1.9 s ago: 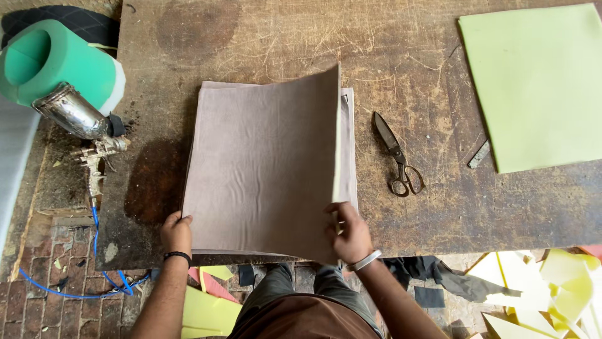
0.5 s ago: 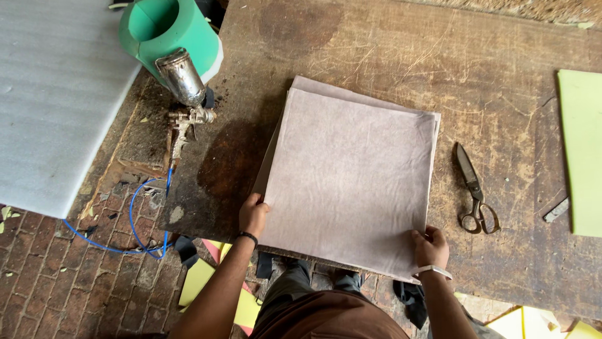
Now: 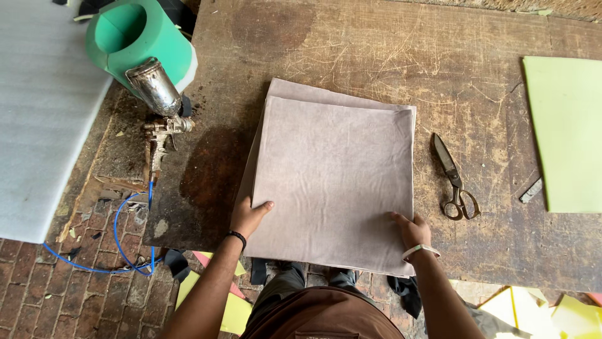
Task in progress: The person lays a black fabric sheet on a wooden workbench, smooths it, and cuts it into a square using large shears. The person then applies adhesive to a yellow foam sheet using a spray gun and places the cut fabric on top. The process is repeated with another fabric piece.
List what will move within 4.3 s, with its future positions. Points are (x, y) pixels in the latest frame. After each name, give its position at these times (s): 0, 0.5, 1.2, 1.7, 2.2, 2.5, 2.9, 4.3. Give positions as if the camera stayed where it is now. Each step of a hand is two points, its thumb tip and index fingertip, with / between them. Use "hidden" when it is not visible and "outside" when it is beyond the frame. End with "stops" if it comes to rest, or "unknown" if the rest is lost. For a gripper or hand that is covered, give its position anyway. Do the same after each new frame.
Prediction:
stack of mauve fabric-covered foam squares: (334, 181) (327, 156) (330, 155) (328, 155) (341, 164) (340, 163) (337, 161) (337, 156)
left hand: (272, 203)/(261, 204) (258, 164)/(248, 153) (258, 164)/(254, 156) (270, 155)/(262, 155) (277, 169)/(265, 166) (273, 172)/(264, 167) (269, 168)/(265, 170) (273, 178)/(253, 171)
right hand: (395, 214)/(399, 218) (381, 194)/(389, 193) (385, 197)/(391, 192) (381, 190)/(383, 195) (398, 197)/(404, 200) (396, 199)/(404, 199) (392, 201)/(400, 200) (404, 196)/(424, 188)

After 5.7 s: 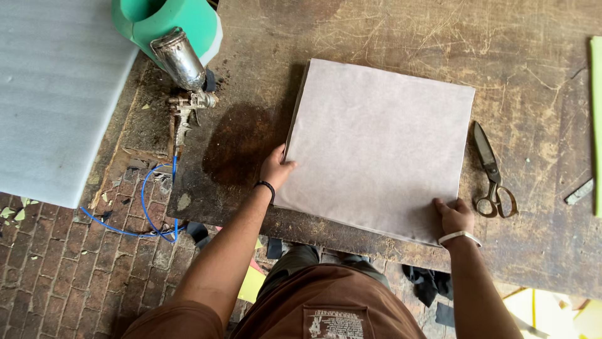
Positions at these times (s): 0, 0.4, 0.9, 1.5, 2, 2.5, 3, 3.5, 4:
stack of mauve fabric-covered foam squares: (376, 149) (376, 146) (374, 146) (373, 152) (341, 154) (349, 153) stops
long flat metal blade: (580, 192) (580, 192) (580, 192) (580, 192) (580, 192) (580, 192) (580, 192) (578, 167) (459, 148)
left hand: (294, 161)/(284, 142) (293, 159)/(284, 143) (295, 158)/(285, 148) (308, 154)/(295, 155) (276, 158)/(266, 162) (287, 154)/(270, 129) (393, 185)/(387, 160) (397, 210)/(385, 185) (367, 255)/(356, 238)
right hand: (436, 198)/(441, 203) (439, 195)/(455, 189) (449, 194)/(455, 187) (434, 184)/(449, 196) (404, 183)/(416, 190) (440, 200)/(445, 202) (557, 213)/(557, 217) (546, 198)/(542, 196) (451, 204)/(461, 189)

